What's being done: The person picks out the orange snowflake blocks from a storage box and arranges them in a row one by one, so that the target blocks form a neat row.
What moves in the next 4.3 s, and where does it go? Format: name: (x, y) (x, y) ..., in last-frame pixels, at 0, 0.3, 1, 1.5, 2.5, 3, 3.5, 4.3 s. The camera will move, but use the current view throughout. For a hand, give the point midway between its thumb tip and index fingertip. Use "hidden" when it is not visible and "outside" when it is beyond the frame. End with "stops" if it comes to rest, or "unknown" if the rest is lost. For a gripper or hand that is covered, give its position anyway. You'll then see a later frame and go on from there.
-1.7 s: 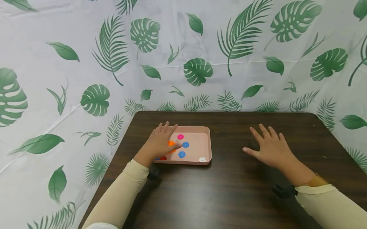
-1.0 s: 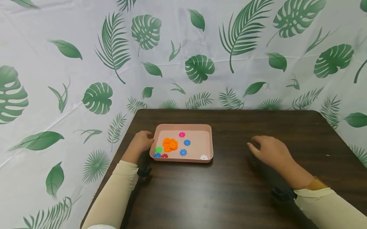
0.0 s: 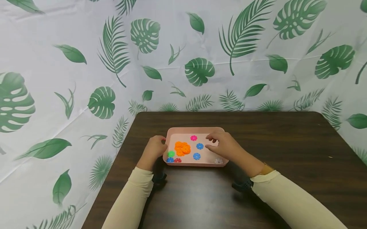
orange snowflake block: (186, 149) (186, 149) (183, 148) (184, 147) (240, 128) (257, 145) (256, 147) (257, 149)
right hand: (207, 144) (194, 148) (187, 151) (187, 149) (242, 130) (258, 146) (257, 148) (251, 139)

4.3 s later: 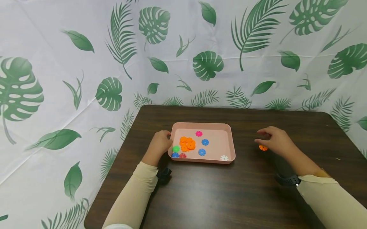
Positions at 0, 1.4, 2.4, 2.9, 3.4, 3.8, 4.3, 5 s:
orange snowflake block: (191, 144) (191, 144) (195, 141) (242, 128) (279, 143) (279, 147) (277, 148) (273, 147)
right hand: (257, 137) (193, 146) (198, 141) (242, 130) (279, 144) (279, 147) (277, 149) (274, 149)

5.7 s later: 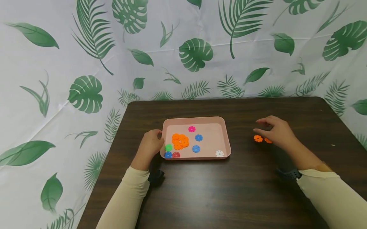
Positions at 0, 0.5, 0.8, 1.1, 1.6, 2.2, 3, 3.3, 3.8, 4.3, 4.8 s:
orange snowflake block: (184, 141) (184, 141) (184, 141) (184, 141) (185, 141) (185, 141) (190, 134) (209, 124) (255, 124) (281, 138) (279, 140)
right hand: (256, 127) (215, 127) (196, 135) (187, 141) (186, 144) (186, 144) (192, 135) (210, 126) (255, 126) (281, 139) (280, 140)

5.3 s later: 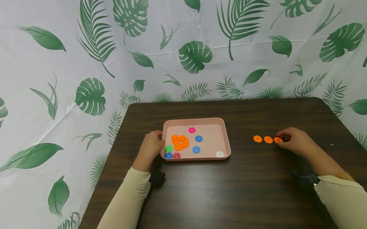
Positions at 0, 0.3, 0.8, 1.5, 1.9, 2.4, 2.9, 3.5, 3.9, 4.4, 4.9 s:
orange snowflake block: (185, 142) (185, 142) (185, 142) (185, 142) (185, 142) (185, 142) (184, 142) (185, 142) (186, 143) (186, 141) (205, 127)
right hand: (279, 140) (275, 134) (257, 123) (214, 123) (191, 135) (186, 144) (187, 145) (187, 144) (188, 145) (188, 143) (206, 128)

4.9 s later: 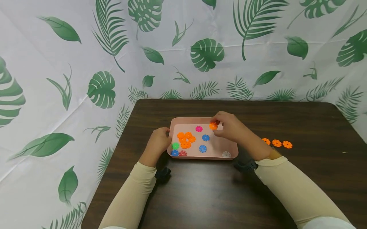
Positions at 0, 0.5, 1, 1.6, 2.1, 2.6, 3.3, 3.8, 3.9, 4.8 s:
orange snowflake block: (213, 126) (251, 129) (256, 139) stops
right hand: (214, 128) (252, 129) (257, 138) (256, 140) (255, 139) (242, 126) (211, 122) (196, 132) (194, 134) (190, 137)

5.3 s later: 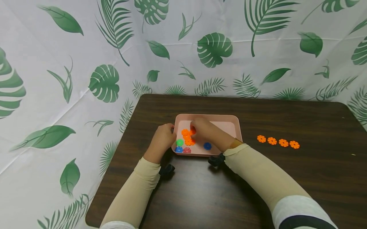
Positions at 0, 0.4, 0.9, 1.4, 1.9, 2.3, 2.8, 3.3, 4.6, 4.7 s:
orange snowflake block: (193, 131) (196, 125) (221, 111) (257, 115) (263, 144) (264, 147) stops
right hand: (194, 134) (196, 127) (222, 114) (257, 118) (264, 144) (264, 148) (264, 146) (260, 133) (200, 131) (199, 133)

